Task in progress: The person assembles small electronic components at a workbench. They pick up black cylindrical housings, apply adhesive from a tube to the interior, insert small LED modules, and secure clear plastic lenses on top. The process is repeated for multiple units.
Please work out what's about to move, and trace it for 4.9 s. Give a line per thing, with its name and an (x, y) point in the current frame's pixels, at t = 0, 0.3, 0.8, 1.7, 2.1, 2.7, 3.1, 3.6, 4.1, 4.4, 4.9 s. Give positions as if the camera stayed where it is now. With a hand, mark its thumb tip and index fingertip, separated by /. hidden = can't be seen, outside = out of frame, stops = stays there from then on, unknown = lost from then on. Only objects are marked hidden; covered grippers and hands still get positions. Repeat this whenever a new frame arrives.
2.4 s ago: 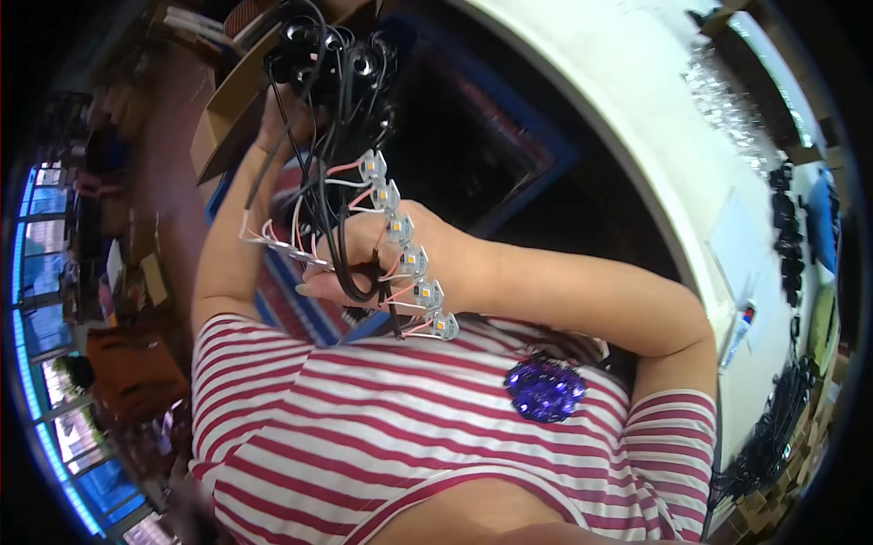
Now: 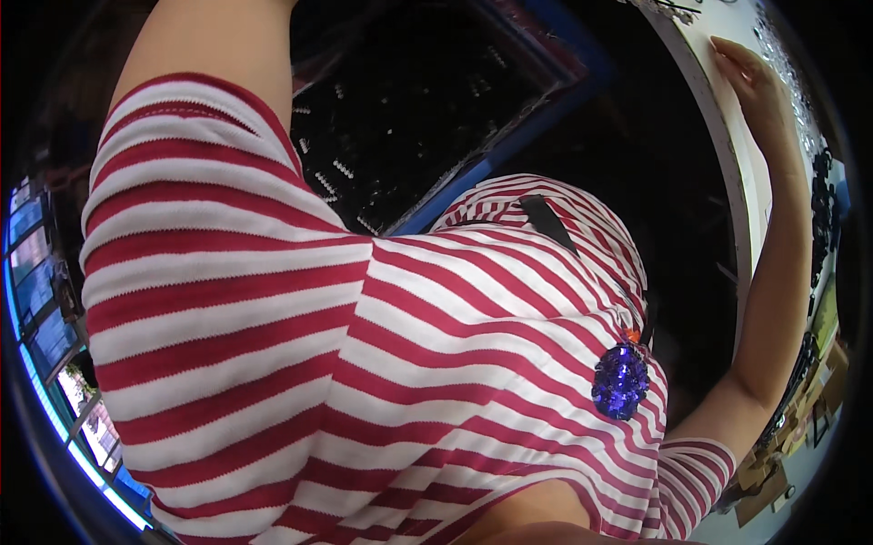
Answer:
right hand: (725, 61)/(721, 43) (748, 71)/(741, 52) unknown

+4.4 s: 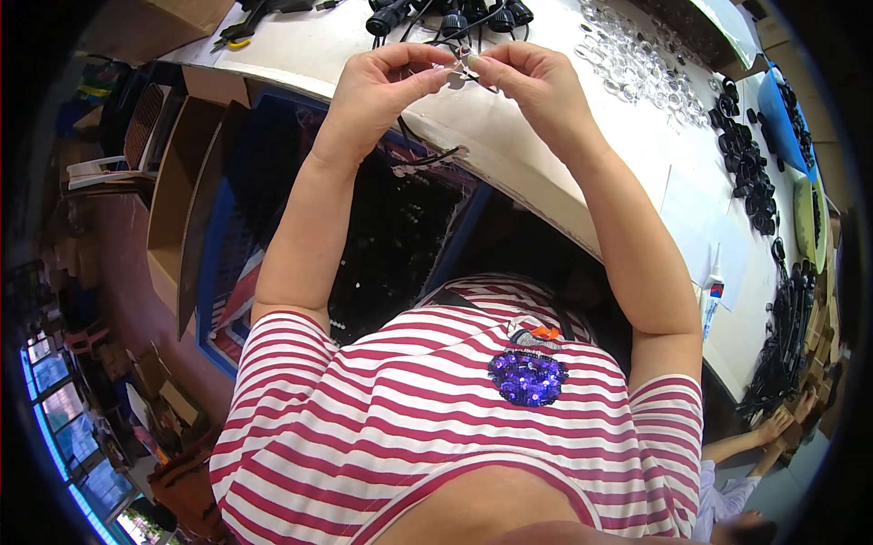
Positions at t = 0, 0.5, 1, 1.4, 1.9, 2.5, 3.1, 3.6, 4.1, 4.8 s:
left hand: (445, 74)/(448, 63) (455, 75)/(454, 61) (438, 64)/(440, 50) (442, 76)/(446, 53) (417, 59)/(404, 47) (441, 74)/(444, 61) (450, 67)/(446, 55) (445, 63)/(428, 32) (443, 63)/(436, 44) (443, 70)/(443, 73)
right hand: (474, 68)/(473, 71) (478, 70)/(488, 72) (499, 57)/(491, 41) (486, 74)/(483, 69) (476, 63)/(476, 69) (476, 73)/(471, 83) (497, 58)/(501, 60) (478, 62)/(485, 63) (482, 68)/(479, 70) (483, 70)/(485, 71)

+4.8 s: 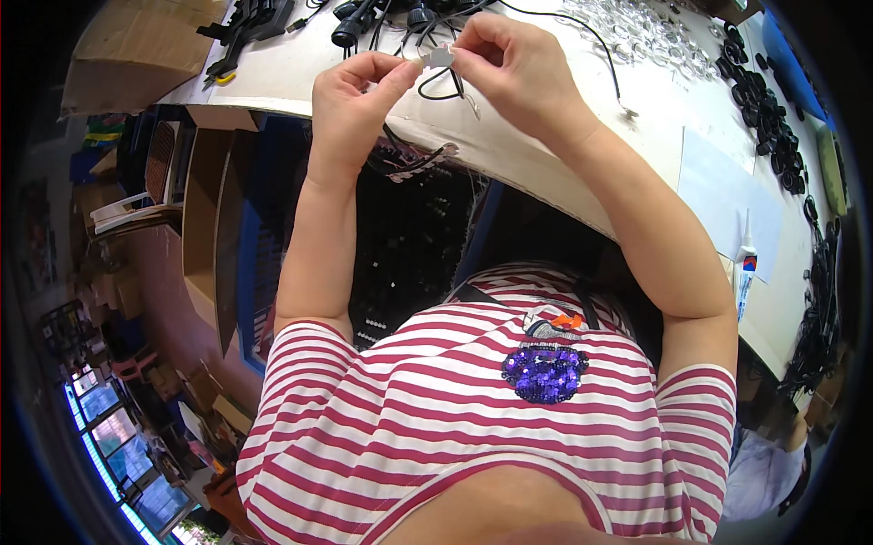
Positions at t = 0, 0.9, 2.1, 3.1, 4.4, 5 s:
bundle of black lamp housings with wired LED modules: (419, 23) (418, 21) (395, 105) (382, 72) (410, 25) (412, 18)
left hand: (413, 69)/(416, 70) (421, 62)/(433, 60) (406, 187)/(396, 177) (327, 131)/(340, 149) (398, 95)/(395, 87) (412, 88)/(413, 87)
right hand: (452, 60)/(456, 60) (444, 60)/(450, 69) (455, 93)/(481, 81) (426, 48)/outside (443, 70)/(442, 66) (444, 63)/(451, 78)

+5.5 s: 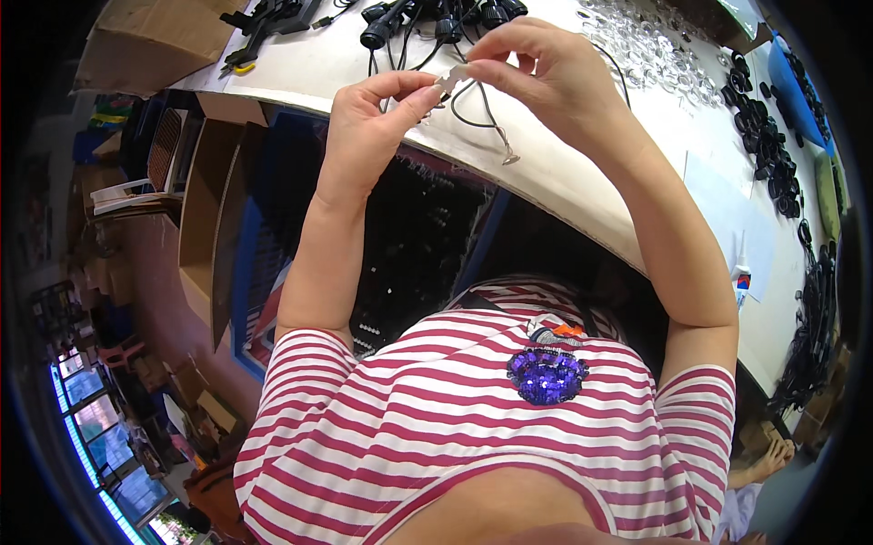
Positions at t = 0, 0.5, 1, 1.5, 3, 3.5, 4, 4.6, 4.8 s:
bundle of black lamp housings with wired LED modules: (443, 30) (445, 30) (444, 31) (443, 35) (457, 102) (481, 100) (478, 129) (432, 33) (440, 20)
left hand: (437, 96)/(437, 84) (443, 95)/(450, 87) (432, 86)/(436, 66) (439, 94)/(440, 88) (449, 74)/(459, 70) (471, 75)/(470, 64) unknown
right hand: (470, 72)/(478, 58) (471, 82)/(471, 94) (486, 52)/(493, 54) (467, 81)/(471, 77) (495, 55)/(480, 57) (491, 51)/(495, 44) (434, 80)/(438, 82) (460, 89)/(464, 99) (462, 94)/(480, 96)

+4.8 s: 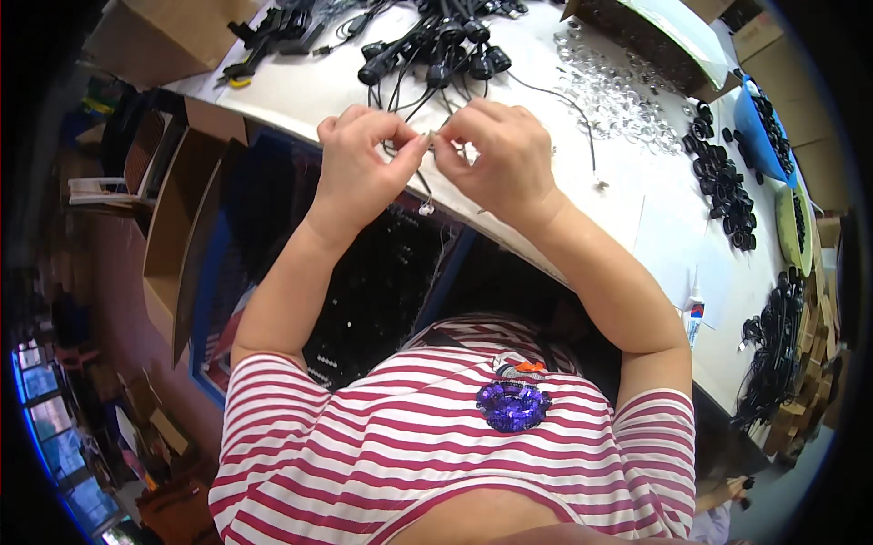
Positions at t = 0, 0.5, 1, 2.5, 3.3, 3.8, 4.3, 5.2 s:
bundle of black lamp housings with wired LED modules: (436, 68) (453, 56) (447, 63) (426, 72) (422, 82) stops
single black lamp housing with stem and wired LED: hidden hidden hidden (349, 61) (355, 53) outside (549, 360) (550, 266)
left hand: (420, 143)/(410, 145) (433, 100)/(405, 51) (478, 21)/(437, 3) outside/(383, 4) (423, 35)/(403, 26) outside (518, 328)/(530, 299) (554, 346)/(592, 282)
right hand: (446, 138)/(462, 142) (521, 90)/(542, 63) (484, 115)/(483, 123) (512, 312)/(510, 293) (550, 304)/(550, 295) (560, 311)/(561, 302) (633, 356)/(661, 321) (549, 348)/(547, 333)

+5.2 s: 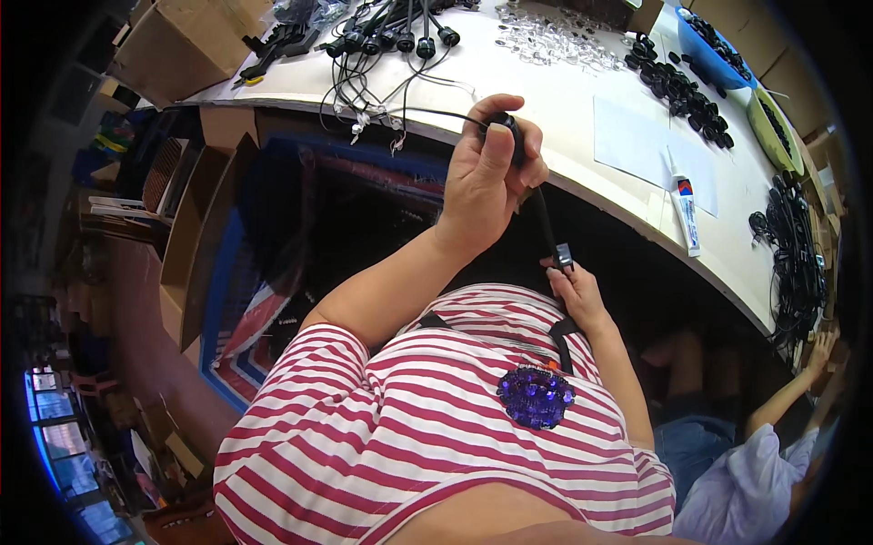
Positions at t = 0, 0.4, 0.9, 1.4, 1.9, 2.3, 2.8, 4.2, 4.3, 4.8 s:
single black lamp housing with stem and wired LED: (518, 161) (521, 148) (563, 241) (569, 222) (583, 235) (594, 253) (588, 247) (598, 222) (595, 221) (583, 217)
left hand: (491, 128)/(522, 100) (532, 147)/(548, 123) (574, 275)/(584, 248) (548, 193)/(548, 195) (560, 221)/(557, 220) (573, 224)/(566, 221) (574, 229)/(563, 224) (589, 209)/(583, 217) (586, 208)/(580, 216) (578, 202)/(574, 213)
right hand: (550, 275)/(546, 263) (556, 284)/(557, 250) (558, 201)/(552, 195) (572, 220)/(573, 225) (591, 230)/(592, 226) (599, 242)/(595, 257) (593, 243)/(591, 247) (601, 231)/(607, 219) (598, 230)/(602, 219) (590, 225)/(592, 212)

